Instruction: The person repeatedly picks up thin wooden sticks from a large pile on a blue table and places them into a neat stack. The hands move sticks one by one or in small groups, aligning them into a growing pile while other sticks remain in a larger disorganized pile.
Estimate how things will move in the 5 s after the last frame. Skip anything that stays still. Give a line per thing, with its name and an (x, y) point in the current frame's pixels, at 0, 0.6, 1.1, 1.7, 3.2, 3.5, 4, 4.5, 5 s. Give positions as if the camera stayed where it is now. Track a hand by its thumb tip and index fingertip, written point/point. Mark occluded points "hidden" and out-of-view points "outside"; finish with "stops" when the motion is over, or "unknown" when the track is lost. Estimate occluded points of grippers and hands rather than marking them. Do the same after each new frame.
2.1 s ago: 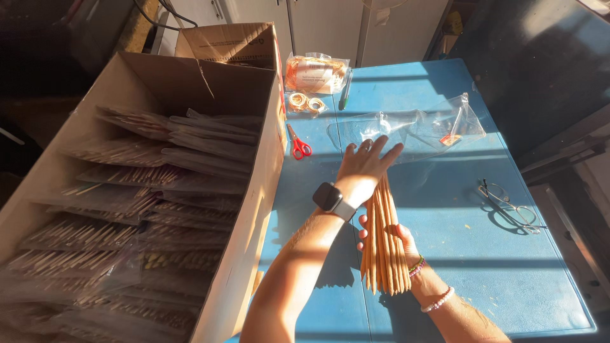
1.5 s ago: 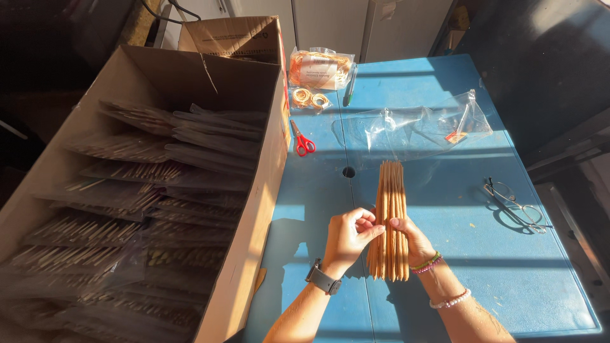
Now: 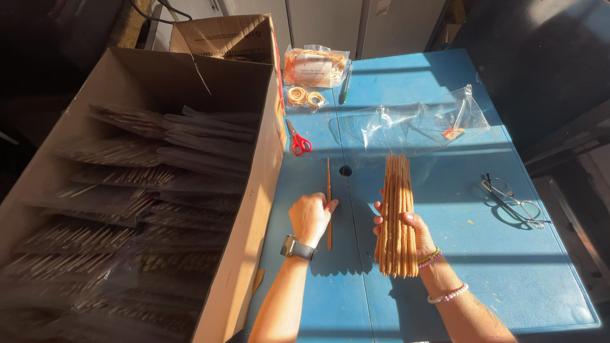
bundle of wooden sticks: (397, 217) (395, 218) (399, 218) (414, 221) (412, 227) (411, 227) (438, 219) (432, 219) (430, 219)
thin wooden stick: (329, 204) (331, 205) (334, 197) (352, 177) stops
left hand: (334, 202)/(324, 211) (337, 203)/(326, 216) (334, 198)/(327, 205) (351, 179)/(344, 179) (402, 231)/(390, 234) (405, 228)/(395, 235) (343, 193)/(343, 194) (341, 186)/(341, 181) (349, 186)/(347, 174)
right hand: (405, 214)/(380, 196) (402, 213)/(378, 202) (405, 212)/(382, 201) (426, 216)/(401, 199) (414, 222)/(396, 213) (413, 223)/(398, 217) (448, 216)/(435, 191) (443, 217)/(428, 193) (439, 216)/(424, 198)

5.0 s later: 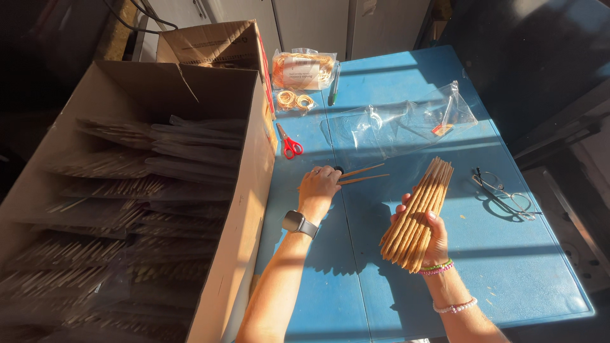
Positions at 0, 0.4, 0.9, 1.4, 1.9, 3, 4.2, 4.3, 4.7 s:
bundle of wooden sticks: (419, 215) (418, 214) (419, 215) (415, 211) (433, 187) stops
thin wooden stick: hidden hidden hidden hidden hidden (346, 201) (340, 186) stops
thin wooden stick: hidden hidden hidden hidden hidden (380, 213) (392, 232) (388, 233) (340, 193)
left hand: (340, 186)/(338, 174) (340, 180)/(340, 175) (411, 221)/(396, 214) (407, 220)/(397, 215) (429, 198)/(420, 201) (337, 207)/(341, 206) (377, 241)/(375, 233) (365, 239)/(368, 230) (323, 194)/(322, 190)
right hand: (428, 212)/(413, 194) (426, 210)/(410, 194) (426, 208)/(405, 203) (411, 203)/(408, 195) (423, 180)/(426, 172) (395, 222)/(404, 200) (388, 234)/(375, 233) (380, 235)/(367, 232) (361, 203)/(357, 186)

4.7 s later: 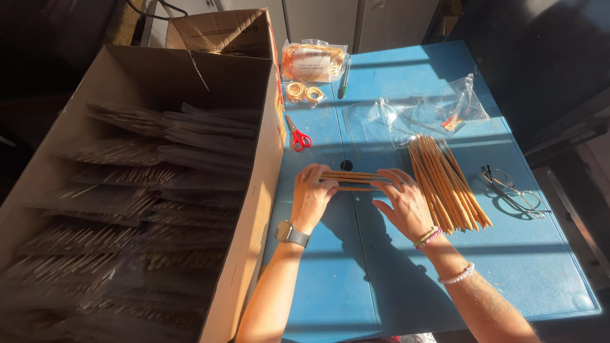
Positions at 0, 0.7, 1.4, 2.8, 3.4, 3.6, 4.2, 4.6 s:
left hand: (336, 189)/(335, 186) (315, 169)/(312, 154) (304, 175)/(303, 163) (331, 193)/(332, 191) (337, 188)/(333, 172) (337, 188)/(333, 171) (341, 191)/(332, 172) (353, 198)/(349, 182)
right hand: (375, 199)/(371, 182) (383, 167)/(387, 151) (413, 173)/(414, 169) (389, 194)/(391, 186) (425, 188)/(437, 181) (425, 190)/(439, 179) (445, 186)/(450, 182) (457, 188)/(459, 165)

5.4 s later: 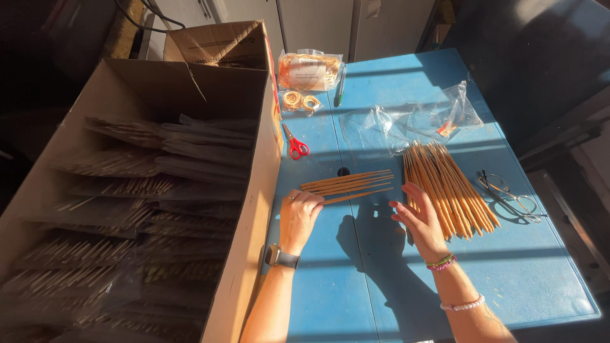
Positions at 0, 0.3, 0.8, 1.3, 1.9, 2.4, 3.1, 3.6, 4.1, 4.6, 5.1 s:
thin wooden stick: hidden hidden hidden hidden hidden hidden (393, 199) (356, 210) (350, 197) stops
left hand: (323, 205)/(324, 201) (335, 204)/(327, 173) (341, 197)/(330, 169) (281, 173)/(290, 154) (269, 182)/(283, 165) (276, 182)/(289, 167) (368, 217)/(367, 206) (334, 218)/(336, 215) (338, 202)/(334, 183) (325, 184)/(311, 162) (295, 180)/(296, 163)
right hand: (398, 205)/(407, 183) (401, 201)/(409, 180) (406, 189)/(405, 173) (406, 172)/(393, 158) (414, 174)/(416, 167) (421, 178)/(427, 178) (408, 186)/(404, 185) (397, 198)/(409, 182) (395, 199)/(405, 184) (415, 179)/(404, 163) (415, 174)/(400, 158)

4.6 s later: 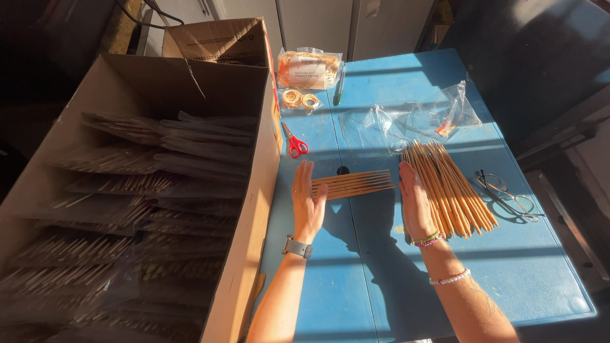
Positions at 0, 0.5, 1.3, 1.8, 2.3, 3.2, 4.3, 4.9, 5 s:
thin wooden stick: hidden hidden hidden (426, 170) (358, 201) (354, 203) (349, 198) stops
left hand: (325, 183)/(311, 161) (295, 179)/(296, 161) (292, 180)/(299, 166) (334, 195)/(330, 180) (330, 213)/(332, 208) (332, 199)/(314, 173) (334, 201)/(317, 178) stops
right hand: (415, 179)/(404, 162) (415, 173)/(400, 157) (433, 167)/(436, 169) (446, 158)/(449, 141) (392, 191)/(395, 187) (410, 175)/(404, 158) (441, 165)/(446, 154) (454, 166)/(456, 159) (459, 162)/(462, 156)

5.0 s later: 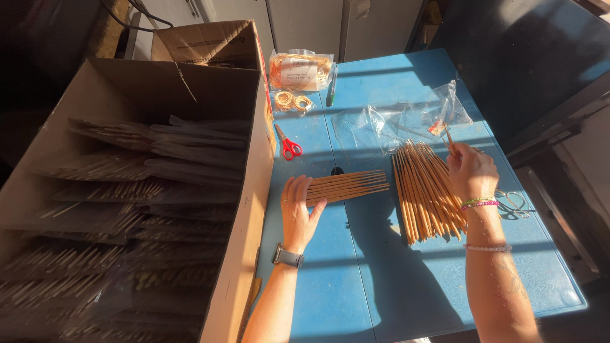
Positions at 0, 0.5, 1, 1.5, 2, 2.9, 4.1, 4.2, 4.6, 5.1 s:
thin wooden stick: hidden (437, 195) (393, 200) (346, 200) (349, 203) (346, 200) (343, 200) (343, 200) (343, 200) hidden
thin wooden stick: hidden (454, 178) (410, 193) hidden hidden (391, 198) (386, 220) (385, 220) (351, 207) (347, 204)
thin wooden stick: hidden (444, 190) (428, 187) (441, 205) (437, 207) (393, 208) (383, 238) (386, 233) (416, 241) (407, 233)
left hand: (327, 198)/(310, 179) (338, 202)/(338, 192) (358, 222)/(358, 220) (330, 210)/(331, 204) (340, 206)/(332, 184) (290, 181)/(284, 166) (373, 238)/(368, 245) (367, 234)/(367, 236) (337, 216)/(340, 210) (350, 216)/(337, 178)
right hand: (449, 158)/(452, 152) (457, 161)/(448, 152) (427, 171)/(418, 161) (419, 183)/(415, 175) (419, 183)/(412, 177) (398, 171)/(383, 162) (398, 204)/(381, 184) (406, 205)/(390, 183) (437, 203)/(413, 202) (430, 201)/(407, 194)

